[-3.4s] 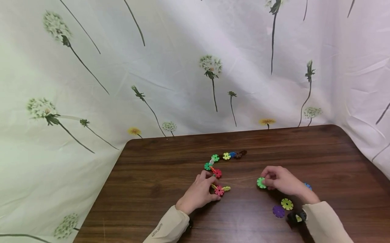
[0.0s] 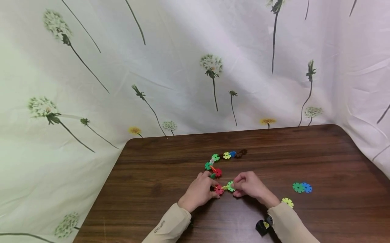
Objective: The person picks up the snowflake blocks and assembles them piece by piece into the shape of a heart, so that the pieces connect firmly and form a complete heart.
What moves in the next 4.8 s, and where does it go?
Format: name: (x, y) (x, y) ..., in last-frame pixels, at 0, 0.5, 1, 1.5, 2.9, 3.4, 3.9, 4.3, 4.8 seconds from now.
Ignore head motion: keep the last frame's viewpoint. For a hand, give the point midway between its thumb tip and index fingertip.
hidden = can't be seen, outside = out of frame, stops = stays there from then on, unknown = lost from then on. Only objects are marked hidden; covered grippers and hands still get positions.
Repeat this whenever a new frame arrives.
yellow snowflake block: (288, 202) (288, 202) (288, 202) (286, 203) (262, 183) (237, 186) (235, 186) stops
right hand: (224, 185) (243, 176) (274, 193) (279, 202) (254, 183) (229, 186) (227, 186) stops

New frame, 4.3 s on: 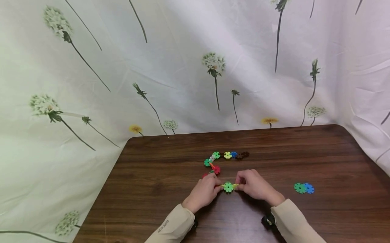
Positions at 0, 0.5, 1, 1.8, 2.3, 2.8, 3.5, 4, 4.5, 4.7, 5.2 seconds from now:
purple snowflake block: (281, 211) (281, 211) (281, 211) (281, 211) (281, 211) (281, 212) (279, 209) (267, 196) (244, 186) (243, 186) (241, 186)
right hand: (228, 187) (227, 188) (226, 189) (226, 187) (250, 183) (272, 208) (272, 210) (258, 196) (237, 185) (235, 184) (234, 183)

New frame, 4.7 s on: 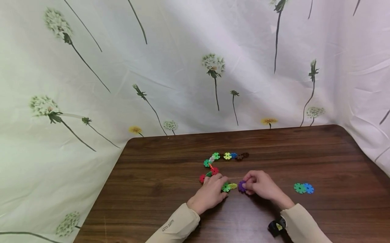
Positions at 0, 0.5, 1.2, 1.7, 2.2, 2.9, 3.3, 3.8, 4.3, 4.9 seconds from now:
right hand: (235, 184) (234, 183) (233, 186) (232, 185) (232, 185) (231, 186) (231, 185) (266, 179) (286, 187) (286, 186)

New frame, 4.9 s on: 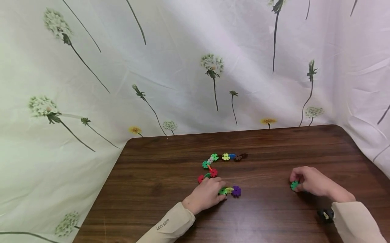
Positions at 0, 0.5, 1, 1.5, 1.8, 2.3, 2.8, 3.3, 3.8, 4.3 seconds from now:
dark green snowflake block: (295, 186) (264, 183) (247, 188) (244, 188) (244, 188) stops
right hand: (285, 186) (256, 184) (239, 190) (237, 190) (236, 190) (236, 190) (237, 188) (235, 188) (264, 183) (294, 185)

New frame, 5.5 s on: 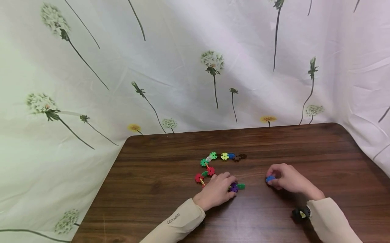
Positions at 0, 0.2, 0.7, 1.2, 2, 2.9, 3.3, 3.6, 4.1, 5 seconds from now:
multicolored snowflake block chain: (211, 171) (211, 171) (211, 171) (211, 171) (211, 172) (211, 172) (210, 172) (209, 169) (214, 162) (217, 162)
purple snowflake block: (234, 188) (234, 187) (234, 188) (234, 188) (235, 189) (236, 190) (234, 191) (232, 191) (224, 186) (217, 184)
dark green snowflake block: (241, 186) (241, 186) (241, 186) (241, 186) (241, 186) (241, 188) (241, 189) (239, 190) (229, 187) (221, 189)
blue snowflake block: (270, 179) (265, 174) (257, 178) (250, 184) (249, 185) (248, 187) (247, 189) (245, 190) (235, 191) (226, 194)
left hand: (229, 188) (229, 187) (229, 187) (227, 188) (228, 188) (230, 191) (228, 192) (226, 191) (217, 185) (206, 187)
right hand: (260, 180) (255, 176) (247, 175) (242, 182) (240, 183) (239, 170) (226, 154) (225, 156) (235, 164) (230, 176)

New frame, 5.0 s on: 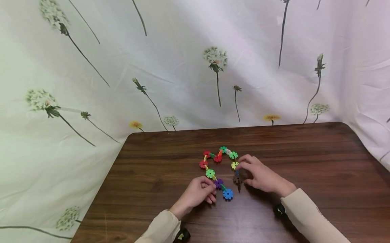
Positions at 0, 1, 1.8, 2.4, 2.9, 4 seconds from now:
multicolored snowflake block chain: (219, 161) (223, 160) (225, 158) (227, 156) (227, 156) (230, 159)
light green snowflake block: (210, 173) (212, 170) (212, 167) (213, 164) (213, 164) (219, 170)
yellow snowflake block: (215, 179) (215, 176) (214, 173) (215, 170) (215, 170) (222, 176)
purple snowflake block: (219, 184) (218, 182) (217, 179) (216, 176) (217, 175) (224, 181)
dark green snowflake block: (223, 188) (221, 188) (219, 184) (219, 180) (219, 180) (228, 186)
blue snowflake block: (228, 194) (225, 194) (223, 190) (222, 186) (223, 186) (233, 193)
left hand: (207, 186) (217, 196) (215, 192) (215, 188) stops
right hand: (232, 176) (224, 185) (222, 182) (222, 181) (222, 179) (231, 185)

